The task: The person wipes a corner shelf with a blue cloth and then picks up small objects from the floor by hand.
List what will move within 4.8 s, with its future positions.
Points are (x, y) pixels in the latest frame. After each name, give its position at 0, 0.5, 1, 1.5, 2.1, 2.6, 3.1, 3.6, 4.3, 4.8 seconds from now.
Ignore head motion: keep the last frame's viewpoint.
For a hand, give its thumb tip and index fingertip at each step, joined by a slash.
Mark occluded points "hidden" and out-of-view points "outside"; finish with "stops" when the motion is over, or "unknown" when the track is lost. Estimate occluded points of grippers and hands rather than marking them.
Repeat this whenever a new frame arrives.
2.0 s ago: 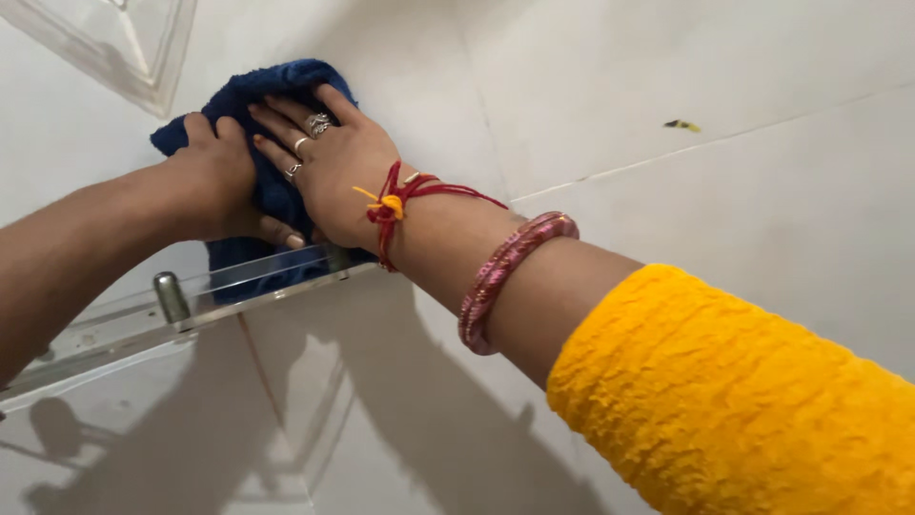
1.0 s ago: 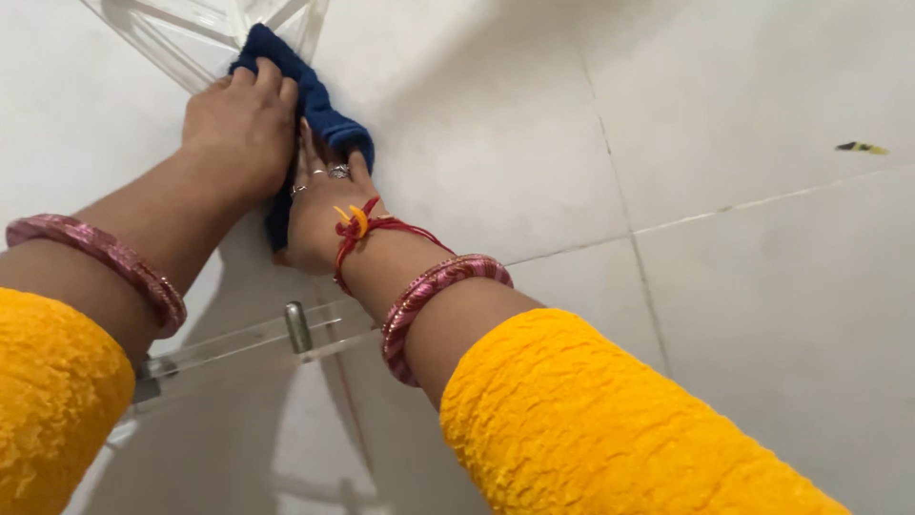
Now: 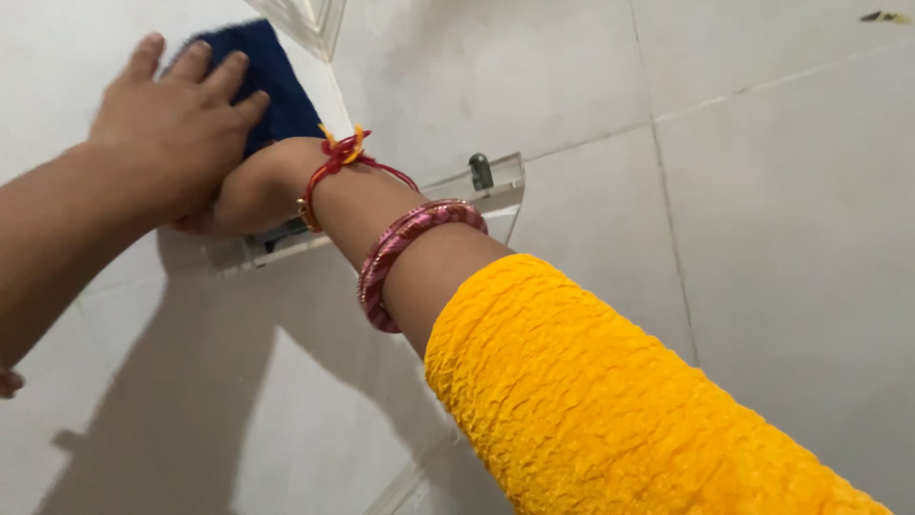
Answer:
blue cloth: (246, 103) (133, 166) (132, 261) (191, 351) (285, 330) (369, 294) (395, 281) (470, 281) (569, 276) (533, 292)
left hand: (217, 168)/(265, 88) (121, 217)/(78, 145) (142, 330)/(97, 277) (199, 419)/(162, 363) (283, 380)/(272, 316) (393, 316)/(374, 272) (416, 317)/(397, 258) (487, 318)/(461, 242) (569, 346)/(569, 241) (513, 327)/(510, 253)
right hand: (196, 239)/(235, 196) (118, 316)/(183, 185) (178, 396)/(176, 285) (231, 463)/(234, 377) (302, 409)/(318, 346) (407, 372)/(395, 317) (440, 348)/(416, 304) (504, 361)/(482, 302) (589, 379)/(559, 318) (466, 379)/(520, 308)

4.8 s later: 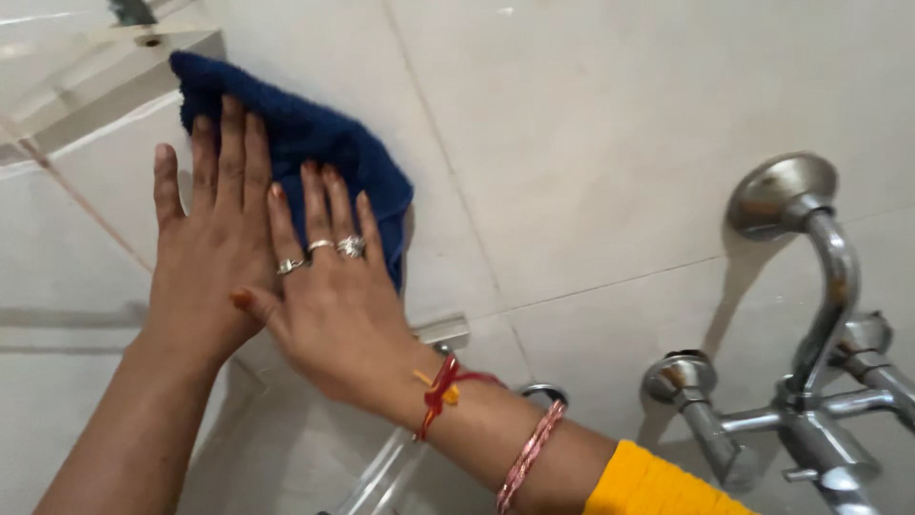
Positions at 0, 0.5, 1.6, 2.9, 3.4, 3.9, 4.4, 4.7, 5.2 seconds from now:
blue cloth: (293, 164) (245, 142) (251, 164) (339, 220) (233, 183) (169, 213) (229, 272) (269, 284) (365, 185)
left hand: (285, 216)/(246, 120) (281, 237)/(163, 121) (272, 244)/(199, 111) (371, 309)/(316, 178) (262, 264)/(180, 114) (234, 281)/(108, 153) (285, 333)/(185, 241) (341, 338)/(231, 255) (397, 217)/(353, 119)
right hand: (239, 291)/(280, 185) (241, 229)/(203, 146) (272, 259)/(216, 142) (366, 306)/(343, 199) (248, 274)/(222, 149) (209, 291)/(151, 179) (274, 338)/(208, 244) (320, 346)/(245, 251) (398, 259)/(371, 141)

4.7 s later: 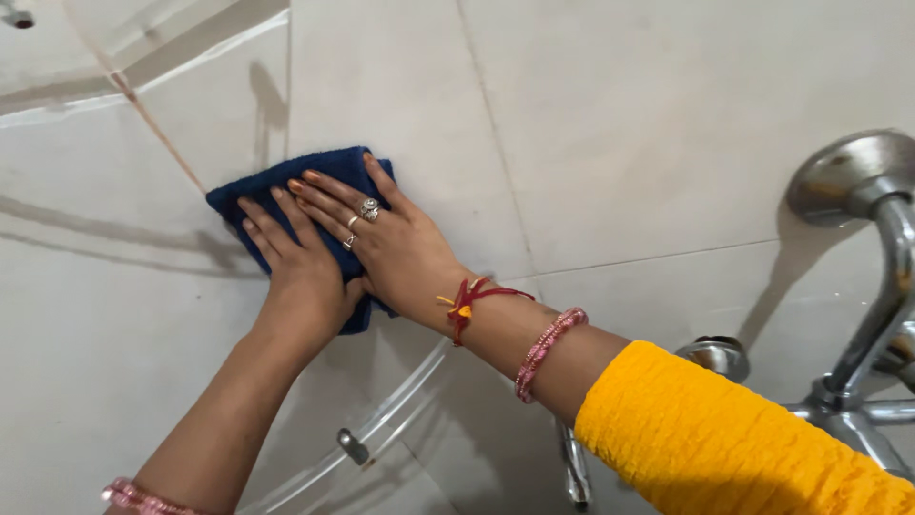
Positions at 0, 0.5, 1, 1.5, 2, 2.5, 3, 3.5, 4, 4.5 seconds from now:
blue cloth: (312, 226) (404, 137) (343, 107) (250, 138) (206, 147) (175, 166) (64, 265) (9, 386) outside outside
left hand: (373, 286)/(280, 196) (432, 171)/(397, 70) (345, 108)/(333, 29) (250, 154)/(214, 68) (204, 164)/(162, 86) (167, 189)/(125, 113) (46, 275)/outside outside (64, 383)/outside (10, 265)/outside
right hand: (353, 289)/(292, 192) (430, 213)/(413, 93) (346, 191)/(347, 58) (283, 208)/(233, 99) (237, 188)/(170, 114) (198, 211)/(139, 134) (118, 328)/(39, 206) (72, 408)/outside (12, 434)/outside (12, 284)/outside

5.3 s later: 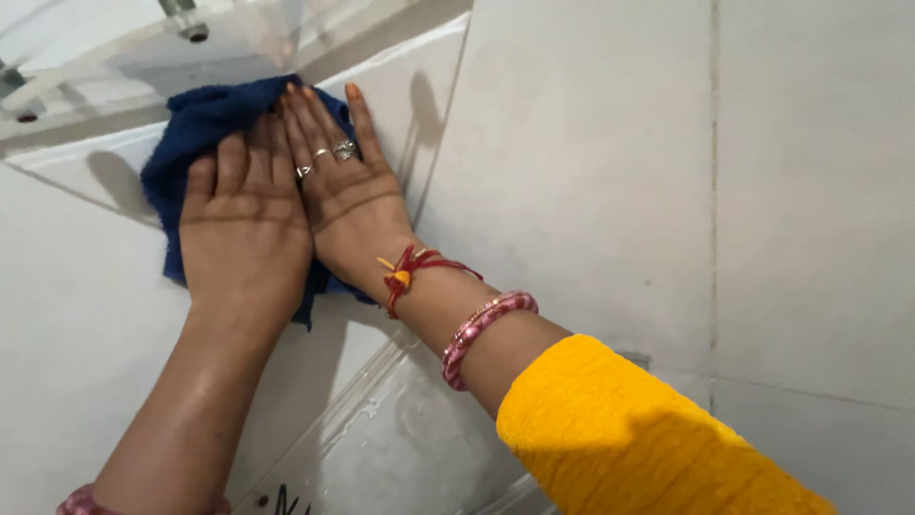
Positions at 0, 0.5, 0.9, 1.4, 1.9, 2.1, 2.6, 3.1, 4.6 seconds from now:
blue cloth: (257, 189) (321, 173) (394, 143) (493, 120) (429, 25) (396, 19) (159, 30) (96, 73) (233, 79)
left hand: (286, 192)/(271, 122) (353, 185)/(324, 103) (417, 170)/(393, 69) (523, 148)/(534, 32) (472, 40)/outside (431, 41)/outside (196, 70)/outside (106, 138)/outside (234, 89)/outside
right hand: (309, 186)/(281, 103) (369, 170)/(323, 86) (429, 177)/(414, 54) (536, 185)/(569, 39) (511, 61)/outside (470, 64)/outside (266, 143)/outside (131, 160)/outside (261, 98)/outside

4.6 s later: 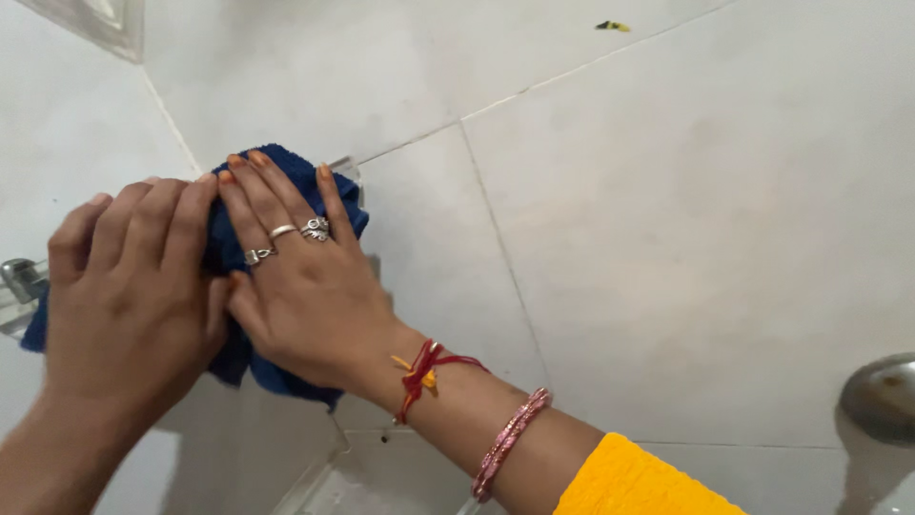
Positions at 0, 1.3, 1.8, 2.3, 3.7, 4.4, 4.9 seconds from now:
blue cloth: (222, 272) (272, 278) (300, 275) (263, 277) (272, 263) (226, 289) (108, 352)
left hand: (221, 275)/(201, 181) (216, 204)/(213, 199) (253, 197)/(246, 186) (242, 208)/(226, 212) (242, 183)/(223, 182) (174, 251)/(190, 207) outside/(11, 290)
right hand: (239, 279)/(231, 178) (250, 194)/(262, 181) (281, 210)/(262, 167) (258, 214)/(262, 179) (257, 180)/(264, 163) (235, 255)/(204, 204) (67, 306)/(22, 282)

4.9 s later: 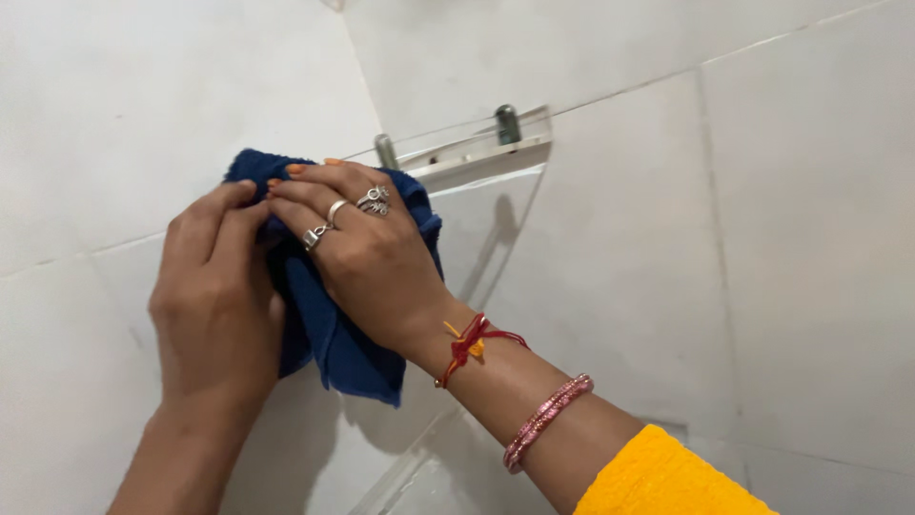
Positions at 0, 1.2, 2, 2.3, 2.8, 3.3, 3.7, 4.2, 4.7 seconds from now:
blue cloth: (326, 275) (413, 267) (356, 301) (394, 298) (409, 282) (323, 295) (343, 290) (450, 248) (566, 226)
left hand: (248, 251)/(265, 209) (374, 233)/(375, 200) (286, 260)/(277, 193) (331, 237)/(331, 185) (343, 210)/(342, 162) (249, 243)/(261, 193) (269, 242)/(272, 202) (418, 212)/(387, 136) (557, 172)/(546, 101)
right hand: (304, 228)/(276, 202) (413, 222)/(394, 192) (320, 252)/(293, 187) (374, 231)/(352, 177) (398, 215)/(369, 156) (326, 232)/(276, 188) (324, 221)/(290, 187) (437, 220)/(408, 164) (596, 187)/(581, 112)

